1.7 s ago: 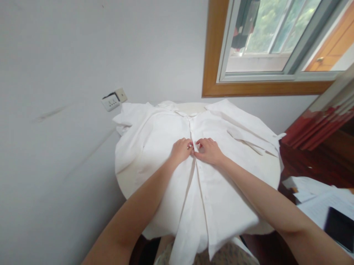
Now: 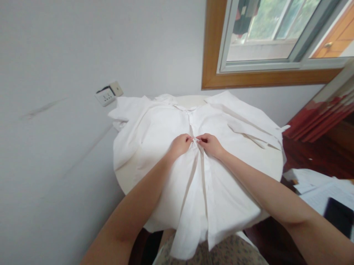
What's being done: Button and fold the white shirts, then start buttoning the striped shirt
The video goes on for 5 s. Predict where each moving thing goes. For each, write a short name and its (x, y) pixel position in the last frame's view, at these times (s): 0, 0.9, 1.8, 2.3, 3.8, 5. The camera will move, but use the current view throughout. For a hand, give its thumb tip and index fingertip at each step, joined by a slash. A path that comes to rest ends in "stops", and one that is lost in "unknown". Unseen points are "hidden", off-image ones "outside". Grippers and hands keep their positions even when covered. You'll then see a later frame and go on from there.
left hand: (192, 138)/(192, 142) (191, 138)/(194, 141) (190, 139)/(193, 142) (193, 137)/(193, 142) (191, 139)/(191, 142) (196, 165)/(197, 163)
right hand: (198, 142)/(193, 141) (197, 140)/(194, 140) (197, 141)/(194, 141) (196, 140)/(193, 141) (194, 137)/(195, 140) (202, 170)/(204, 165)

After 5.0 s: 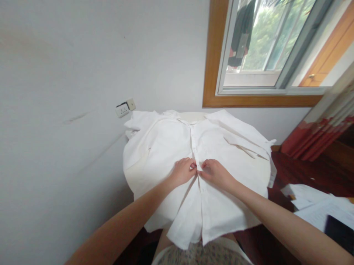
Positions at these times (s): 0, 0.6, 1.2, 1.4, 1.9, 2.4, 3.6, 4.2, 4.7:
right hand: (200, 172)/(202, 169) (201, 168)/(203, 170) stops

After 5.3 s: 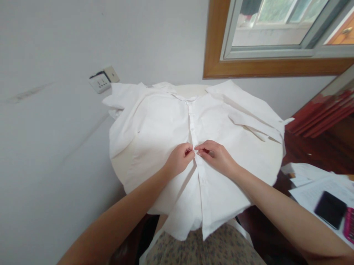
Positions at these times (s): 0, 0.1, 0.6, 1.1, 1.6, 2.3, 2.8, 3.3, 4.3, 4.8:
white button-up shirt: (194, 142) (194, 142) (193, 143) (194, 143) (194, 142) (194, 142) (194, 145) (194, 151) (195, 150) (196, 148)
left hand: (193, 152)/(191, 157) (192, 152)/(191, 156) (192, 154)/(190, 156) (193, 153)/(190, 157) (194, 152)/(192, 157) (194, 152)/(193, 154) (190, 150)/(188, 155) (197, 190)/(197, 181) (206, 190)/(203, 182) (204, 185)/(202, 183)
right hand: (200, 151)/(195, 151) (200, 151)/(196, 150) (200, 153)/(197, 153) (199, 153)/(193, 153) (197, 149)/(203, 156) (197, 147)/(202, 155) (195, 141)/(200, 148) (207, 184)/(204, 180) (217, 184)/(213, 180) (215, 184)/(210, 181)

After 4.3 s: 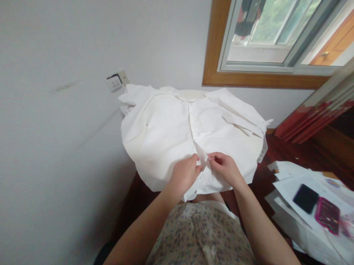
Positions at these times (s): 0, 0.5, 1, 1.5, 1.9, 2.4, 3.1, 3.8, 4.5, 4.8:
left hand: (200, 167)/(198, 162) (199, 163)/(197, 163) (198, 162)/(197, 166) (197, 161)/(197, 164) (198, 159)/(196, 164) (194, 158)/(195, 163) (192, 158)/(193, 163) (193, 158)/(193, 164) (193, 161)/(193, 163) (192, 161)/(192, 164)
right hand: (208, 160)/(205, 159) (206, 159)/(203, 159) (205, 159)/(201, 159) (203, 163)/(200, 162) (202, 163)/(199, 162) (201, 162)/(197, 161) (202, 162)/(194, 160) (198, 161)/(194, 160) (198, 163)/(198, 164) (197, 159)/(197, 166)

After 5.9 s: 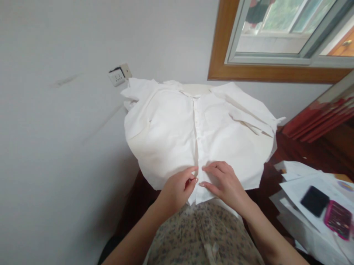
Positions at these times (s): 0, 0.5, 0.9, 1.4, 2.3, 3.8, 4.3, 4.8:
white button-up shirt: (198, 135) (199, 138) (200, 137) (201, 140) (197, 142) (196, 146) stops
left hand: (195, 179)/(199, 171) (198, 192)/(199, 186) (192, 192)/(196, 185) (216, 220)/(222, 216) (194, 128)/(192, 120) (194, 116)/(192, 111) (192, 108)/(188, 110) (190, 109)/(186, 108)
right hand: (202, 184)/(202, 170) (207, 181)/(208, 181) (212, 190)/(206, 185) (234, 176)/(225, 176) (207, 129)/(210, 121) (202, 137)/(201, 128) stops

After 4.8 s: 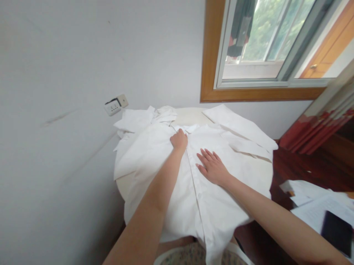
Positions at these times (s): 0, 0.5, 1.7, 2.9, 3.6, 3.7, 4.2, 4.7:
white button-up shirt: (193, 175) (195, 176) (196, 179) (194, 176) (194, 174) (194, 175) (195, 176) (200, 192)
left hand: (185, 134)/(181, 133) (184, 140)/(186, 137) (192, 164)/(194, 154) (182, 199)/(184, 183) (170, 231)/(171, 204) (165, 224)/(166, 200) (189, 188)/(190, 172) (194, 227)/(198, 202)
right hand: (199, 165)/(198, 155) (199, 165)/(198, 155) (210, 214)/(196, 200) (222, 181)/(221, 165) (225, 212)/(222, 190) (227, 215)/(224, 192) (207, 181)/(206, 167) (222, 221)/(218, 197)

